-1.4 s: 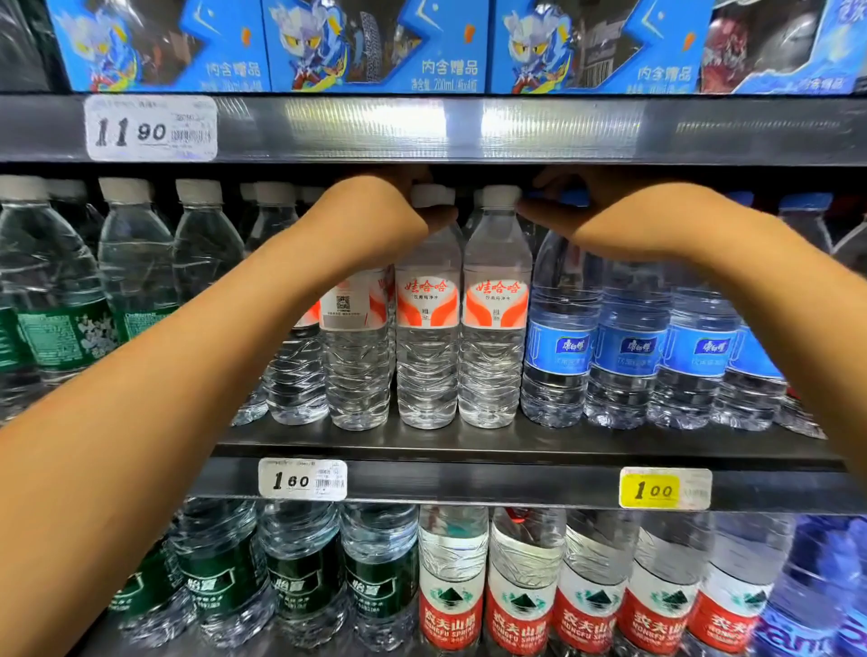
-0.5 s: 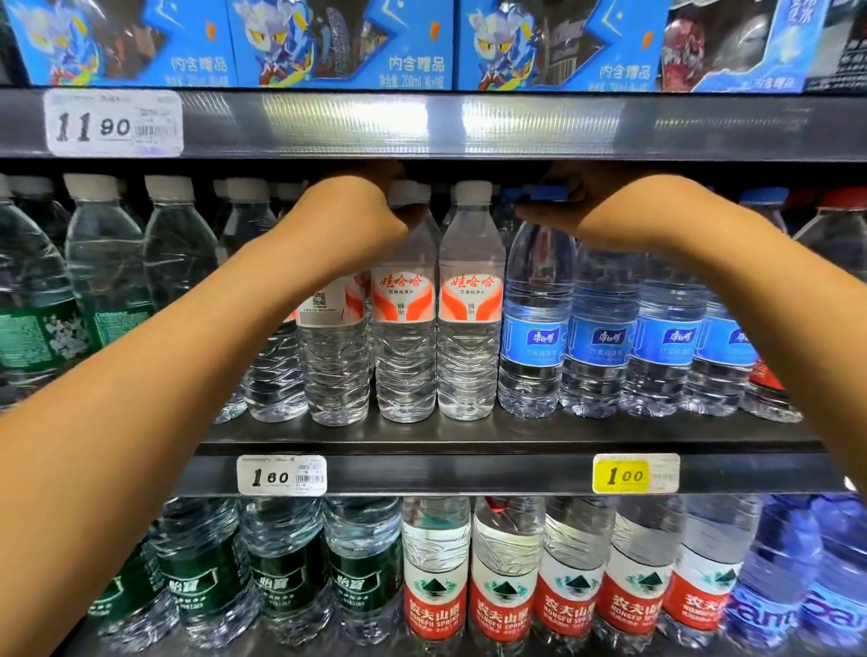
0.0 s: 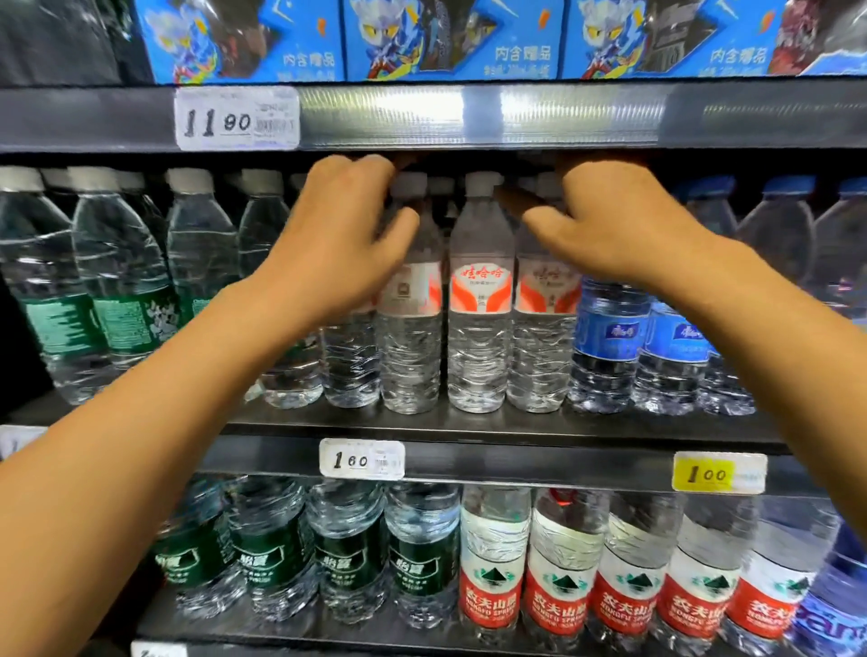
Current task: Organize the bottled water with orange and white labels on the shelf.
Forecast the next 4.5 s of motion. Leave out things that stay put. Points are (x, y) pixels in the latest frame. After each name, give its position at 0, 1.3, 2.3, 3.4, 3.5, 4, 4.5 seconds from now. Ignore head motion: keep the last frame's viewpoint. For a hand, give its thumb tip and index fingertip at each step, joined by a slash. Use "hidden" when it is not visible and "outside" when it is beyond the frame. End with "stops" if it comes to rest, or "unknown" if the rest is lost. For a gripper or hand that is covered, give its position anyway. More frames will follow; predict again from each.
orange-and-white label water bottle: (349, 336) (344, 293) (341, 291) (335, 294) (334, 295) (329, 292) (336, 295)
left hand: (402, 204)/(374, 218) (327, 210)/(323, 202) (351, 194)/(347, 183) (349, 200)/(341, 186) (351, 196)/(338, 182) (343, 203)/(340, 187) (368, 216)/(335, 197)
right hand: (509, 195)/(576, 227) (402, 199)/(404, 209) (393, 196)/(435, 200) (397, 198)/(441, 214) (394, 196)/(443, 225) (389, 190)/(442, 213) (373, 197)/(423, 195)

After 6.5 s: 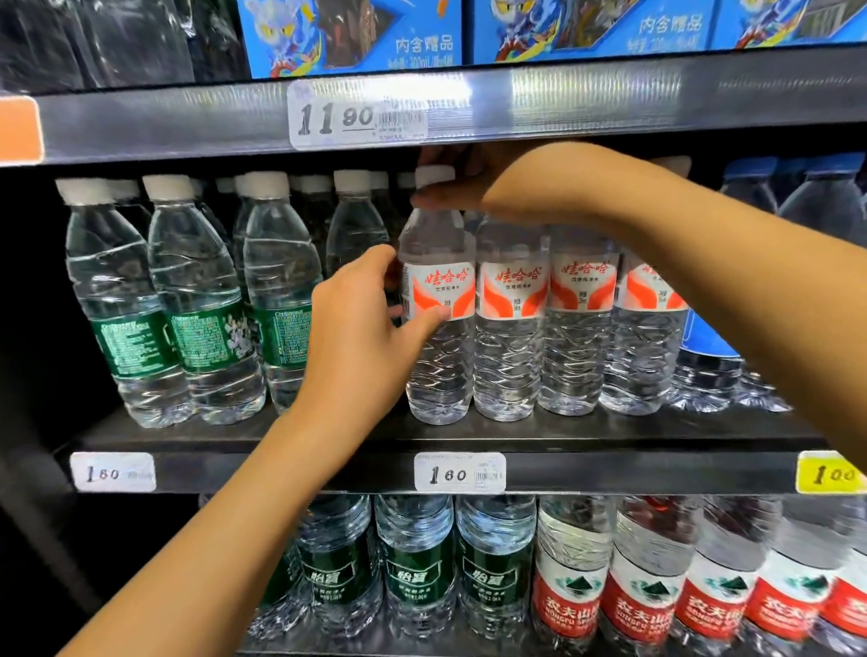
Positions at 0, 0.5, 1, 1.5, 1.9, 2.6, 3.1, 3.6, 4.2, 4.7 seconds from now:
orange-and-white label water bottle: (439, 295) (437, 296) (437, 296) (460, 334) (450, 298) (442, 294) (438, 294) stops
orange-and-white label water bottle: (648, 298) (648, 298) (648, 298) (648, 298) (648, 298) (648, 298) (648, 298) (670, 289) (729, 283) (314, 377)
left hand: (449, 304)/(419, 270) (438, 309)/(423, 269) (435, 297)/(405, 232) (486, 223)/(428, 204) (447, 219)/(400, 241) (451, 205)/(433, 203) (448, 207)/(430, 203) (448, 197)/(431, 182) (447, 191)/(432, 192) (272, 200)/(276, 199)

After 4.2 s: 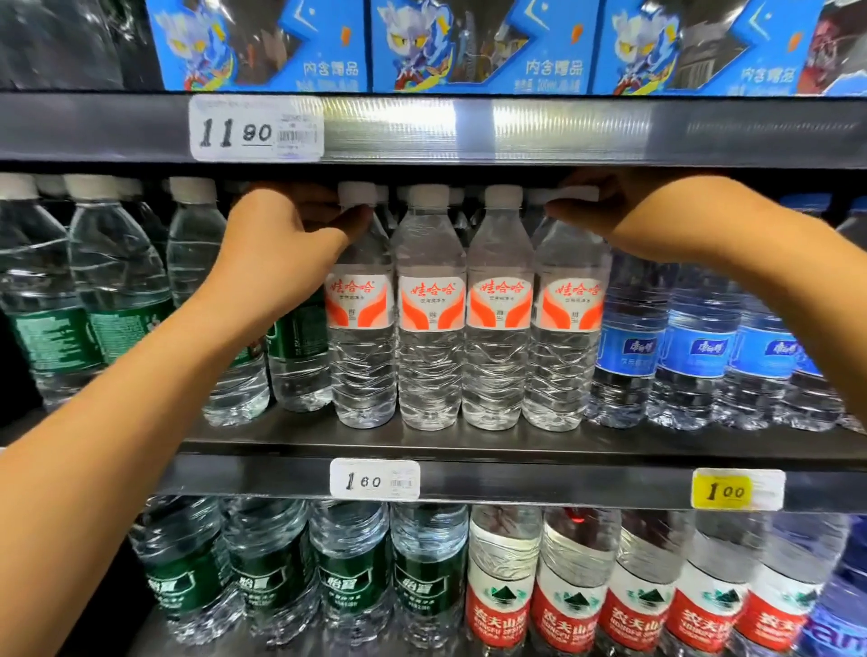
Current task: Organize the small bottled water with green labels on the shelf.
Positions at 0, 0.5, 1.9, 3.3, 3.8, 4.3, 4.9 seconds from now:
orange-and-white label water bottle: (568, 309) (125, 380) (125, 380) (125, 380) (125, 380) (125, 380) hidden
small green-label water bottle: (298, 325) (298, 325) (269, 300) (228, 306) (213, 305) (173, 307) outside
small green-label water bottle: (210, 291) (210, 291) (177, 306) (195, 305) (198, 305) (148, 307) (77, 336)
small green-label water bottle: (122, 287) (122, 287) (122, 287) (122, 287) (122, 287) (122, 287) (75, 308)
left hand: (364, 206)/(356, 206) (184, 207)/(191, 205) (184, 229)/(126, 230) (215, 215)/(204, 217) (222, 214)/(210, 217) (191, 217)/(107, 230) outside
right hand: (540, 209)/(539, 200) (473, 213)/(530, 237) (246, 202)/(281, 144) (245, 200)/(293, 197) (249, 204)/(294, 191) (227, 201)/(310, 209) (16, 218)/(83, 236)

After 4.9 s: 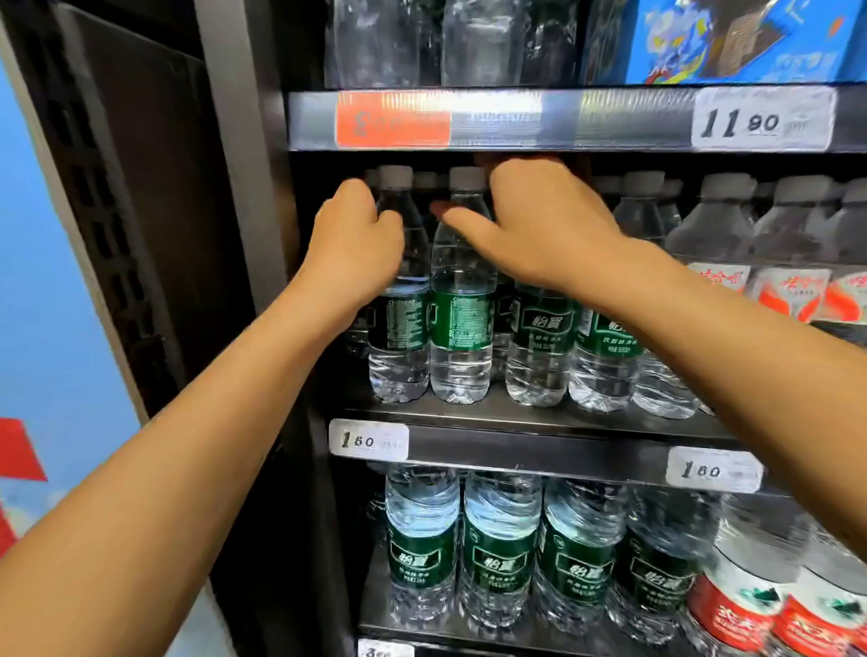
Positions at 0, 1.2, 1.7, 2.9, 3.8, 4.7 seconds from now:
left hand: (380, 211)/(367, 222) (412, 212)/(360, 216) (410, 212)/(366, 224) (419, 234)/(385, 196) unknown
right hand: (438, 207)/(508, 223) (476, 197)/(494, 210) (468, 204)/(506, 217) (485, 232)/(504, 205) outside unknown

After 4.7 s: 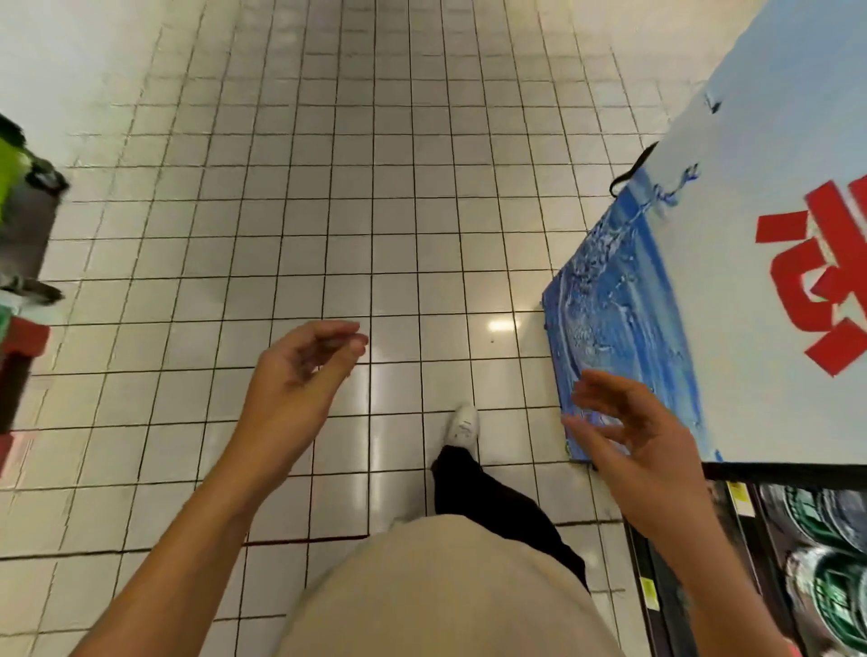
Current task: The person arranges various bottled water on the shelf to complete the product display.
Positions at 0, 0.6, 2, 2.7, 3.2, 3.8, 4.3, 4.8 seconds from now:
left hand: (360, 347)/(364, 328) (354, 94)/(359, 87) outside outside outside outside outside outside
right hand: (570, 421)/(581, 377) (531, 81)/(533, 60) outside outside outside outside outside outside

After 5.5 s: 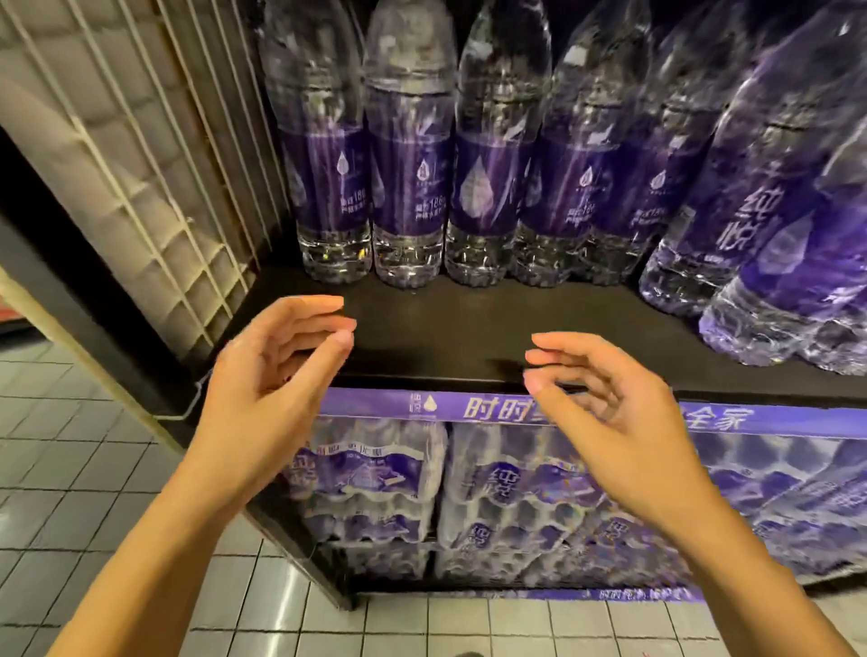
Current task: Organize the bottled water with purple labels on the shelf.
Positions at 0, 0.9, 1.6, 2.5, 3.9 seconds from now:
purple-label water bottle: (322, 149) (307, 134) (298, 133) (310, 138) (312, 135)
left hand: (346, 334)/(348, 305) outside outside (334, 33)/outside (333, 27)/outside
right hand: (532, 384)/(534, 346) outside (377, 20)/(404, 9) (369, 19)/(411, 14) (382, 17)/outside

